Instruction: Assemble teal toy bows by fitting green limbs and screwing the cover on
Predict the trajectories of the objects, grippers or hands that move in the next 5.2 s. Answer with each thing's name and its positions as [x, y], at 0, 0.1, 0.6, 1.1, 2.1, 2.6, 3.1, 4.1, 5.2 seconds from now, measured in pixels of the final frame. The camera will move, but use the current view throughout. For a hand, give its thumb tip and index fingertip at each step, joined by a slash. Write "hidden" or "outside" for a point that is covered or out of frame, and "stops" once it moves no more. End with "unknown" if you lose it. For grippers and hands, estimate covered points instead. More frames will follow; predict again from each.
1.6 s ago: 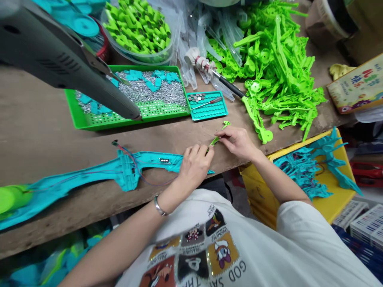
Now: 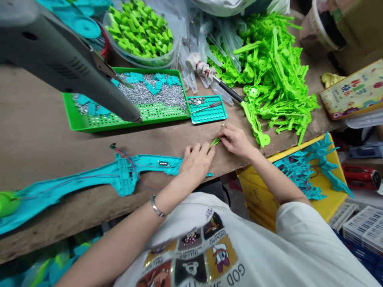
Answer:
green limb base half: [215, 141] [215, 141] [215, 141] [216, 141] [217, 139] [215, 139] [215, 141] [214, 145] [210, 147]
left hand: [207, 156]/[213, 147] [207, 156]/[213, 147] [207, 156]/[214, 147] [207, 156]/[213, 148] [206, 155]/[213, 148] [207, 156]/[213, 149] [208, 156]/[213, 149] [204, 159]/[201, 155] [193, 166]/[193, 161]
right hand: [223, 137]/[217, 138] [223, 137]/[216, 138] [224, 138]/[217, 137] [223, 140]/[218, 135] [224, 137]/[222, 132] [223, 138]/[221, 134] [222, 142]/[218, 139] [215, 152]/[211, 141] [208, 156]/[204, 155]

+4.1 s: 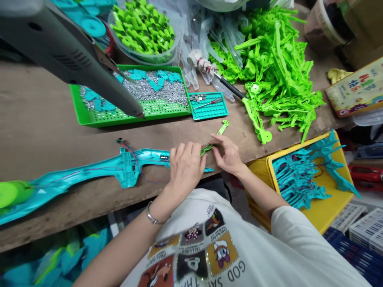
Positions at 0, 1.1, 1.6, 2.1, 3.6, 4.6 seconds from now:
green limb base half: [214, 141] [211, 143] [209, 143] [209, 143] [198, 143] [199, 143]
left hand: [205, 155]/[201, 151] [193, 161]/[194, 157] [192, 152]/[190, 153] [193, 158]/[191, 157] [177, 156]/[177, 161] [175, 158]/[176, 161]
right hand: [216, 148]/[211, 137] [209, 152]/[205, 151] [208, 151]/[204, 152] [204, 152]/[200, 154] [201, 156]/[194, 159] [199, 154]/[188, 156]

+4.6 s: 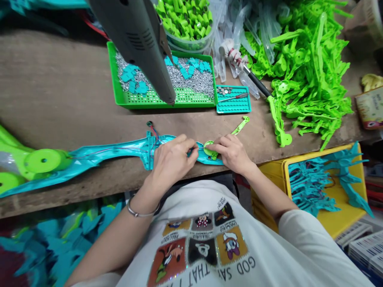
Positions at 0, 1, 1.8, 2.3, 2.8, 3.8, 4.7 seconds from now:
left hand: [197, 148]/[196, 151] [186, 144]/[186, 146] [189, 145]/[188, 145] [190, 144]/[189, 144] [190, 144]/[191, 145] [171, 137]/[176, 132] [197, 139]/[195, 132]
right hand: [218, 148]/[207, 147] [217, 148]/[207, 148] [199, 148]/[199, 150] [199, 148]/[199, 150] [198, 148]/[199, 150] [219, 74]/[222, 69] [225, 68]/[224, 67]

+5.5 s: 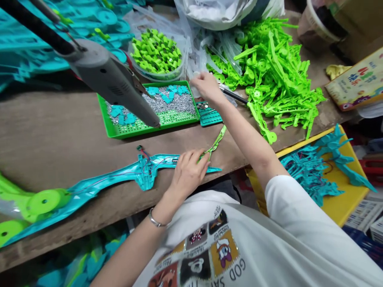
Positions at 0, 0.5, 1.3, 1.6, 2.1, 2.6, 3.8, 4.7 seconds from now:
translucent plastic limb insert: [195, 86] [223, 136] [222, 146] [221, 146] stops
left hand: [207, 163]/[210, 156] [227, 172]/[221, 151] [187, 170]/[190, 155] [188, 166]/[193, 150] [198, 162]/[203, 148] [198, 163]/[206, 149] [197, 163]/[212, 156] [187, 166]/[200, 155]
right hand: [191, 84]/[197, 86] [222, 155]/[232, 144] [220, 152]/[222, 151] [218, 153]/[220, 151] [219, 153]/[220, 150] [216, 152]/[219, 150] [223, 125]/[228, 128] [237, 66]/[234, 54]

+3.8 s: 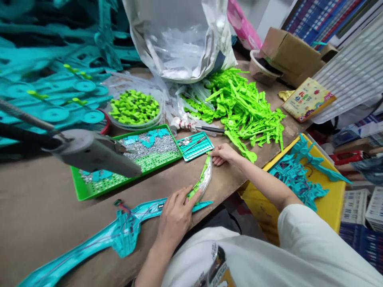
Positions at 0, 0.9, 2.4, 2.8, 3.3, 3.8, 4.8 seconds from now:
translucent plastic limb insert: [205, 181] [205, 180] [208, 173] [208, 177] [208, 180] [209, 180] [208, 184]
green limb cover half: hidden hidden [204, 173] [203, 176] [203, 176] [205, 175] [203, 182]
left hand: [187, 201]/[201, 190] [176, 209]/[188, 194] [206, 195]/[201, 182] [203, 196]/[197, 181] [201, 198]/[197, 184] [200, 198]/[200, 183] [197, 202]/[186, 179]
right hand: [207, 155]/[213, 157] [210, 105]/[205, 97] [210, 151]/[211, 149] [210, 151]/[212, 151] [207, 155]/[211, 153] [208, 156]/[213, 155] [201, 181]/[204, 177]

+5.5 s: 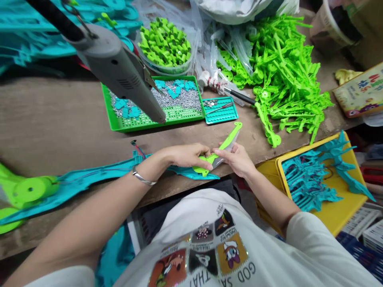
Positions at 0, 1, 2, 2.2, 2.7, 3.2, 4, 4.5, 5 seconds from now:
teal toy bow body: [141, 163] [139, 169] [141, 175] [142, 173] [130, 166] [112, 166] [94, 168] stops
translucent plastic limb insert: [226, 151] [227, 152] [227, 149] [229, 149] [215, 161] [202, 160] [197, 158] stops
green limb cover half: [221, 148] [222, 149] [221, 150] [222, 148] [212, 155] [198, 156] [190, 155] stops
gray electric screwdriver: [123, 73] [123, 73] [123, 73] [123, 73] [123, 73] [123, 73] [121, 69] [161, 78] [163, 79]
left hand: [214, 169]/[207, 164] [205, 173]/[203, 164] [204, 166]/[199, 167] [202, 165]/[198, 166] [192, 169]/[190, 168] [176, 172]/[175, 171] [168, 178]/[167, 160] [182, 180]/[174, 158] [186, 181]/[172, 156]
right hand: [216, 152]/[220, 145] [214, 153]/[220, 146] [212, 157]/[214, 152] [203, 170]/[204, 163] [215, 146]/[217, 142] [218, 127]/[217, 131] [129, 106]/[140, 73] [137, 83]/[152, 74] [145, 86]/[154, 80]

